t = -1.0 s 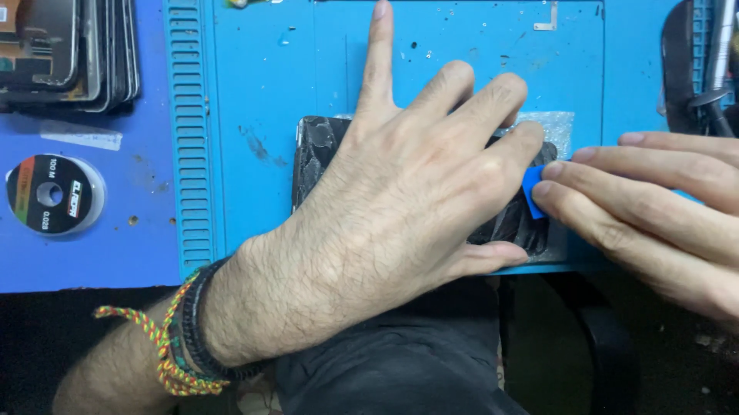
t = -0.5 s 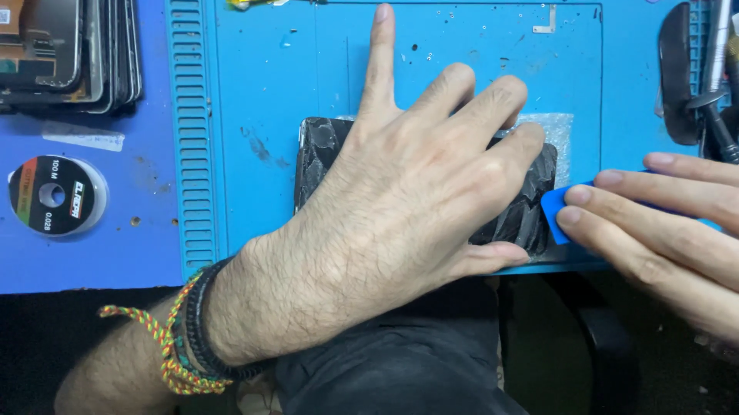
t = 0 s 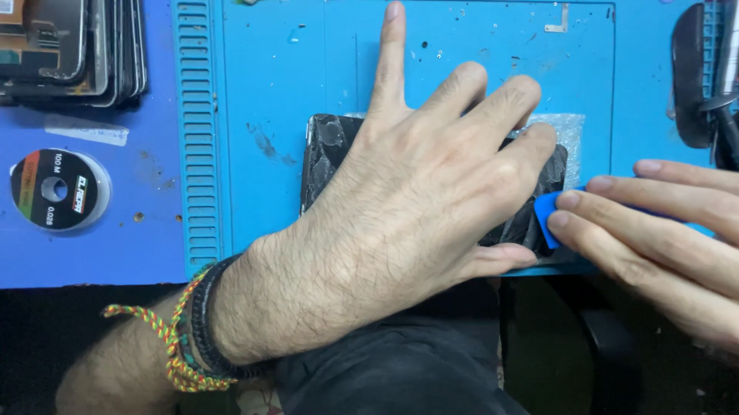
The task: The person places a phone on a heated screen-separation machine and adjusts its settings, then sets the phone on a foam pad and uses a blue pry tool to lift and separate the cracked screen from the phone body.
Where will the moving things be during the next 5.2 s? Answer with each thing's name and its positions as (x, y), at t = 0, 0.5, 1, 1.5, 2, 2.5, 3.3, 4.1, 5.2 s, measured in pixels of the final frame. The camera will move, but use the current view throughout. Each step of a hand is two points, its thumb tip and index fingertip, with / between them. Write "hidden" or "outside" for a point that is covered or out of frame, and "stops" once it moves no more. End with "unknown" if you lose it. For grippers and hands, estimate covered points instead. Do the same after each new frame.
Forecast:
blue plastic pry tool: (547, 218) (549, 207) (546, 207) (552, 216) (539, 210) (536, 210) (545, 222) (544, 225) (532, 210)
left hand: (517, 257)/(525, 133) (515, 270)/(549, 131) (486, 278)/(498, 136) (484, 260)/(519, 133) (485, 260)/(514, 141) (485, 267)/(511, 147) (485, 265)/(508, 143) (486, 264)/(509, 146) (483, 266)/(506, 149)
right hand: (612, 260)/(549, 214) (609, 257)/(548, 204) (617, 256)/(560, 204) (620, 266)/(557, 223) (612, 265)/(545, 219) (615, 266)/(545, 217) (614, 264)/(550, 218) (613, 262)/(544, 223) (605, 274)/(539, 216)

